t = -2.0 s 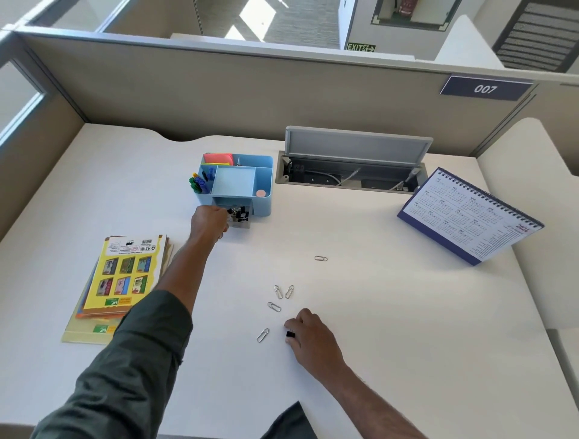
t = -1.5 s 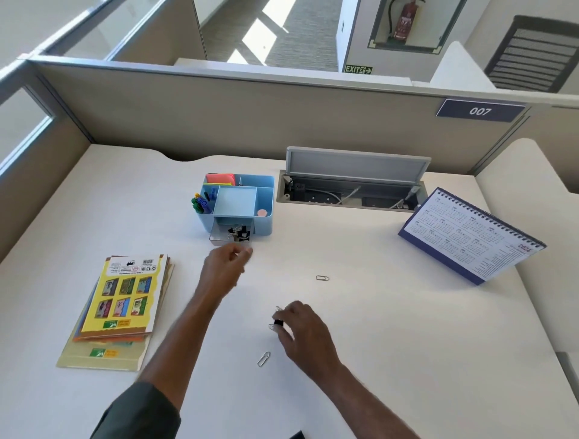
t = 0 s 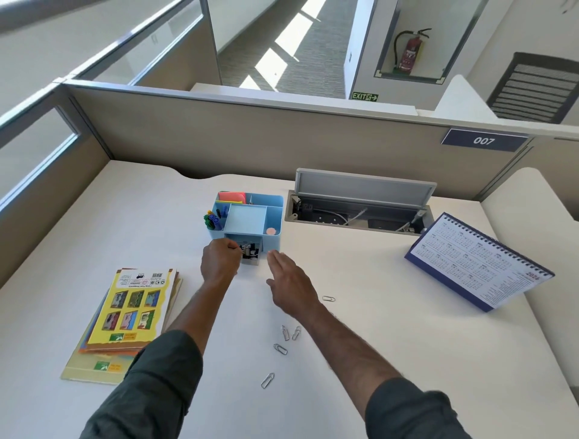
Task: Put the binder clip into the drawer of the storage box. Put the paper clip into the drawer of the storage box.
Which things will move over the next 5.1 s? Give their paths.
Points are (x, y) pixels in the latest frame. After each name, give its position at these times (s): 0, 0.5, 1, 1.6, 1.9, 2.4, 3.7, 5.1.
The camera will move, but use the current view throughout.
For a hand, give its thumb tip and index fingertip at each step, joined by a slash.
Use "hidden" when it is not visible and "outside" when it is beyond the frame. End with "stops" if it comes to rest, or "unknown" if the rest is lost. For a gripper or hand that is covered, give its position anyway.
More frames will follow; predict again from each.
upper translucent drawer: (245, 253) (245, 253) (242, 243) stops
lower translucent drawer: hidden hidden hidden (247, 247) (246, 247) (241, 263) (246, 261) (246, 261)
silver paper clip: (328, 299) hidden hidden hidden hidden hidden hidden (294, 306)
left hand: (231, 251)/(239, 252) (226, 273)/(234, 268) (237, 258)/(242, 252) (238, 258)/(240, 237) (240, 257)/(242, 239) (239, 283)/(238, 275) (265, 299)/(260, 283) (290, 310)/(292, 314)
right hand: (270, 280)/(271, 252) (276, 264)/(270, 232) (278, 267)/(269, 233) (281, 269)/(269, 234) (282, 268)/(270, 233) (280, 268)/(270, 233) (341, 311)/(329, 310) (296, 306)/(295, 301)

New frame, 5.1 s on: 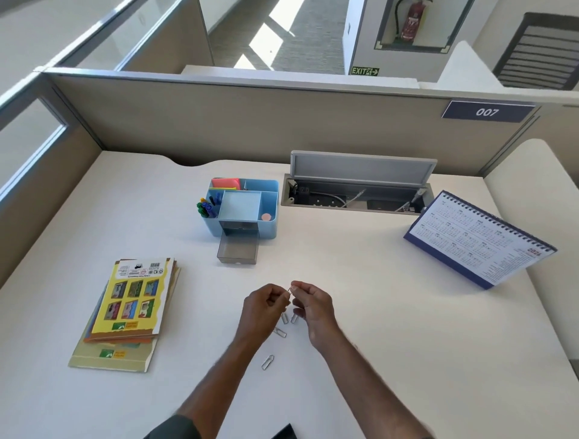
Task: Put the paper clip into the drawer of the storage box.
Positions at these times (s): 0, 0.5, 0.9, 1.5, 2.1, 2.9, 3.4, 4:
silver paper clip: (289, 291) (241, 248) hidden hidden (243, 253) (243, 253) hidden hidden
silver paper clip: (295, 317) (295, 317) (290, 319) (292, 318) (284, 303) (253, 271) hidden hidden
left hand: (285, 295)/(287, 299) (232, 248)/(235, 251) (236, 250)/(232, 250) (238, 247)/(238, 251) (268, 288)/(270, 291) (244, 265)/(246, 267) (237, 248)/(231, 247) (238, 249)/(242, 248)
right hand: (291, 290)/(290, 286) (302, 321)/(289, 316) (309, 337)/(297, 330) (299, 316)/(299, 313) (286, 308)/(288, 304) (278, 298)/(279, 290) (288, 317)/(285, 313) (289, 310)/(281, 303)

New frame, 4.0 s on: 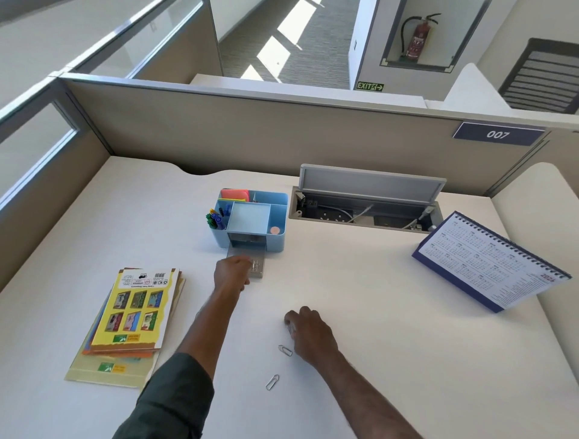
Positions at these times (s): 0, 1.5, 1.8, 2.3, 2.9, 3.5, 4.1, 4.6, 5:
silver paper clip: (289, 327) (251, 264) hidden hidden hidden hidden hidden hidden hidden
silver paper clip: (285, 350) (285, 350) (285, 351) (285, 351) (282, 354) (278, 309) (238, 260) hidden hidden
left hand: (248, 264)/(252, 262) (247, 262)/(249, 262) (254, 267)/(251, 265) (252, 269)/(247, 260) (255, 273)/(244, 277) (270, 305)/(271, 311) (235, 255)/(237, 258) (235, 259)/(237, 263) (234, 256)/(239, 257)
right hand: (298, 329)/(289, 321) (286, 343)/(287, 346) (282, 357)/(287, 348) (280, 368)/(286, 356) (287, 348)/(286, 351) (283, 310)/(278, 310) (278, 294)/(274, 284) (281, 372)/(276, 368) (291, 399)/(285, 393)

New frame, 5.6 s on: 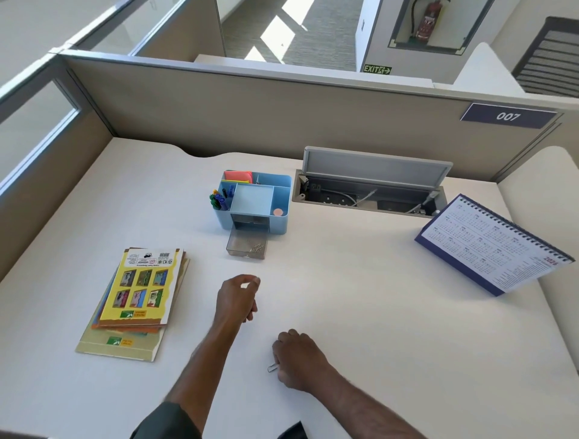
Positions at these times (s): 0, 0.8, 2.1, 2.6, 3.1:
lower translucent drawer: (248, 243) (248, 243) (248, 243) (248, 229) (250, 223)
silver paper clip: (273, 367) (269, 289) hidden hidden hidden
left hand: (254, 279)/(256, 279) (267, 291)/(268, 286) (237, 262)/(239, 261) (246, 246)/(250, 246) (254, 238)/(251, 229)
right hand: (291, 376)/(288, 370) (274, 299)/(276, 298) (288, 238)/(277, 208) stops

